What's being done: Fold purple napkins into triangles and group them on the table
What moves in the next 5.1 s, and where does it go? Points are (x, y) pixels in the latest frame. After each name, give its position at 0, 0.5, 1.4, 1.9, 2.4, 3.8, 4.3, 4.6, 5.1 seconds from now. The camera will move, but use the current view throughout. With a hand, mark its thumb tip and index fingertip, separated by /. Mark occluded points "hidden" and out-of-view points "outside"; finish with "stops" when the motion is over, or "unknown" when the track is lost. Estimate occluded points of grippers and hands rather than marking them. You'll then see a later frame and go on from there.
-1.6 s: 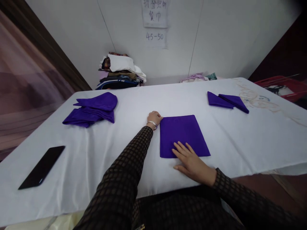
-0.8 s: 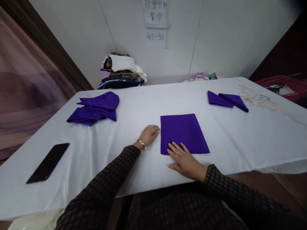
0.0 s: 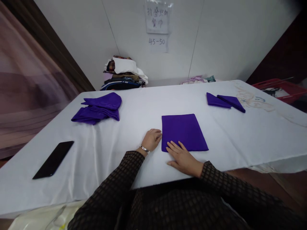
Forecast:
purple napkin: (182, 132) (182, 132) (182, 131) (183, 132) (189, 141) (189, 138) stops
left hand: (161, 136)/(164, 135) (156, 145)/(167, 142) (165, 140)/(166, 142) (165, 145)/(168, 136) (169, 140)/(168, 141) (164, 132)/(164, 126) (163, 131)/(163, 126) (163, 130)/(164, 127) (161, 135)/(160, 131)
right hand: (168, 163)/(165, 149) (168, 162)/(165, 149) (173, 148)/(169, 135) (178, 144)/(174, 134) (194, 137)/(189, 131) (193, 130)/(193, 127) stops

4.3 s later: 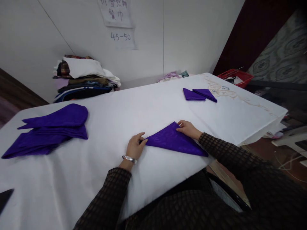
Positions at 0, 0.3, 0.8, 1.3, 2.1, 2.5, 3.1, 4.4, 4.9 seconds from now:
left hand: (146, 139)/(145, 133) (146, 138)/(146, 135) (145, 144)/(143, 140) (144, 143)/(143, 145) (147, 148)/(144, 148) (146, 146)/(144, 148) (145, 144)/(145, 147) (145, 142)/(145, 147) (146, 143)/(146, 143)

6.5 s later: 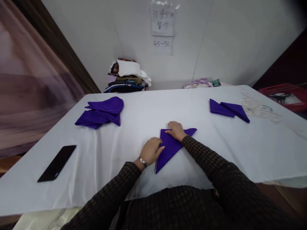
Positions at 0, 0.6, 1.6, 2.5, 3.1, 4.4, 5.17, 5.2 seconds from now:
right hand: (166, 131)/(167, 126) (178, 140)/(177, 130) (195, 132)/(195, 133) (197, 130)/(196, 131) (171, 140)/(172, 131) (188, 137)/(188, 129) (199, 132)/(195, 130) (199, 132)/(195, 130)

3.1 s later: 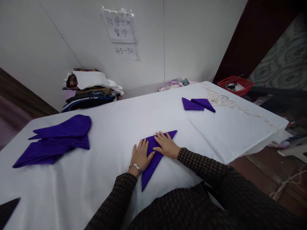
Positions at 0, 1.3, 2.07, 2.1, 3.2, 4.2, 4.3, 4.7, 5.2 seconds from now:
purple napkin: (154, 151) (154, 151) (154, 151) (154, 151) (154, 151) (161, 149) (162, 149) (162, 146) (161, 146)
right hand: (153, 149)/(153, 138) (170, 140)/(169, 131) (179, 131)/(175, 131) (179, 131)/(175, 131) (158, 168)/(151, 166) (165, 155)/(163, 155) (169, 149)/(167, 149) (168, 139)/(169, 137) (164, 131)/(168, 134)

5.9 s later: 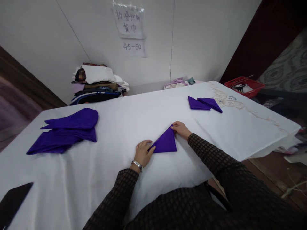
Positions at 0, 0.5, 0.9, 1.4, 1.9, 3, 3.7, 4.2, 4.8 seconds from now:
purple napkin: (166, 143) (166, 143) (166, 142) (166, 142) (166, 143) (165, 142) (165, 142) (160, 141) (159, 146)
left hand: (154, 146)/(154, 150) (153, 145)/(153, 151) (153, 145)/(153, 150) (151, 145)/(151, 149) (151, 147)/(149, 151) (151, 148)/(149, 151) (147, 147)/(147, 151) (140, 141)/(139, 145) (170, 149)/(162, 140)
right hand: (171, 127)/(172, 126) (171, 127)/(171, 124) (171, 127)/(170, 124) (172, 127)/(171, 125) (173, 127)/(172, 124) (171, 128)/(169, 125) (171, 127)/(169, 128) (172, 131)/(171, 133) (173, 133)/(172, 135)

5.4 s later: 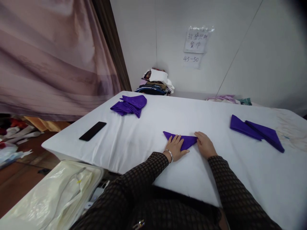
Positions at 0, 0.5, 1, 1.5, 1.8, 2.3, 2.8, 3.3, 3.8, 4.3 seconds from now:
left hand: (189, 151)/(184, 140) (190, 151)/(185, 140) (161, 133)/(163, 131) (165, 134)/(165, 133) (166, 134)/(165, 135) (165, 133)/(164, 136) (162, 134)/(164, 136) (157, 133)/(162, 134) (177, 149)/(175, 137) (171, 144)/(167, 135)
right hand: (198, 139)/(192, 134) (185, 145)/(185, 137) (185, 146)/(185, 136) unknown

